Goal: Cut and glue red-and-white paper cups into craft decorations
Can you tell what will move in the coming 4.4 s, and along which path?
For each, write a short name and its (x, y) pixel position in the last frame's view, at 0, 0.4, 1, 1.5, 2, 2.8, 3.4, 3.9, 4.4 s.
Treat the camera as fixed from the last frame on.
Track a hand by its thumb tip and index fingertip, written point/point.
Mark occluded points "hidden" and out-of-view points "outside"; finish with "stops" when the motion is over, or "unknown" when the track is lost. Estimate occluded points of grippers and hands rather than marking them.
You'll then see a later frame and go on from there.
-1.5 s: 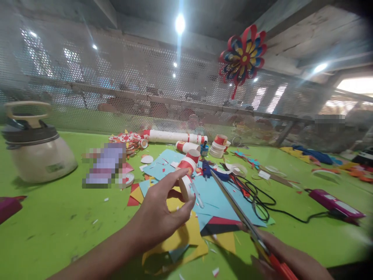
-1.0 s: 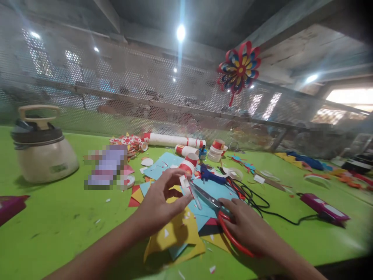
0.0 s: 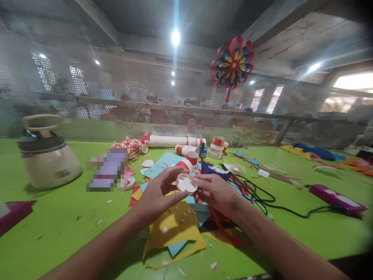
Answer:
round white paper cup base: (186, 184) (193, 196) (192, 201) (185, 190) (179, 184) (174, 185) (161, 192) (161, 193) (168, 188)
left hand: (188, 193)/(186, 173) (178, 177)/(182, 176) (189, 193)/(196, 186) (183, 183)/(188, 183) (177, 179)/(183, 178) (173, 179)/(174, 179) (157, 184)/(157, 188) (162, 179)/(161, 182) (159, 189)/(163, 187)
right hand: (190, 180)/(187, 187) (195, 186)/(189, 191) (193, 191)/(185, 192) (189, 197)/(185, 189) (205, 170)/(203, 181) (195, 176)/(194, 181) (193, 180)/(193, 182) (197, 174)/(197, 176) (198, 174)/(198, 174)

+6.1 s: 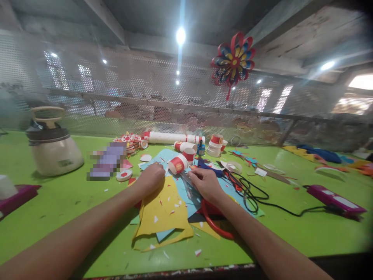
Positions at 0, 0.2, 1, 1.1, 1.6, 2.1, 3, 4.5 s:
narrow red-and-white paper strip: hidden hidden (181, 175) (180, 175) (185, 189) (184, 185) (183, 179) (175, 171)
right hand: (185, 173)/(186, 173) (186, 173)/(186, 173) (187, 170)/(187, 176) (187, 170)/(188, 176) (182, 178)/(188, 185) (184, 174)/(187, 182) (186, 174)/(189, 181) (194, 178)/(196, 187)

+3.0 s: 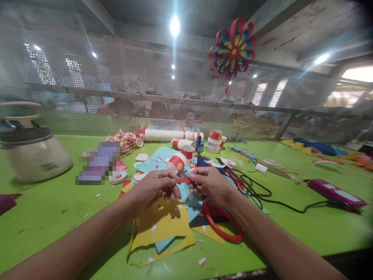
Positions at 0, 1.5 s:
narrow red-and-white paper strip: (182, 180) (173, 173)
left hand: (180, 181)/(178, 185) (177, 173)/(173, 175)
right hand: (185, 175)/(189, 182) (195, 179)/(197, 189)

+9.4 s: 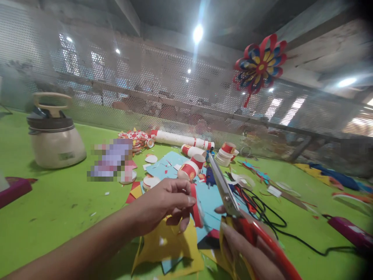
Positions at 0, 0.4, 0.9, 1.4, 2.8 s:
scissors with red and yellow handles: (236, 215) (213, 188) (219, 186) (222, 187) (208, 201)
narrow red-and-white paper strip: (195, 205) (199, 222) (204, 213) (207, 214) (177, 169)
left hand: (198, 203)/(194, 207) (205, 220)/(199, 224) (206, 220)/(206, 231) (207, 216)/(218, 226) (178, 163)/(174, 172)
right hand: (224, 221)/(216, 213) (203, 199)/(197, 186) (206, 191)/(204, 183) (209, 191)/(205, 178) (206, 205)/(199, 218)

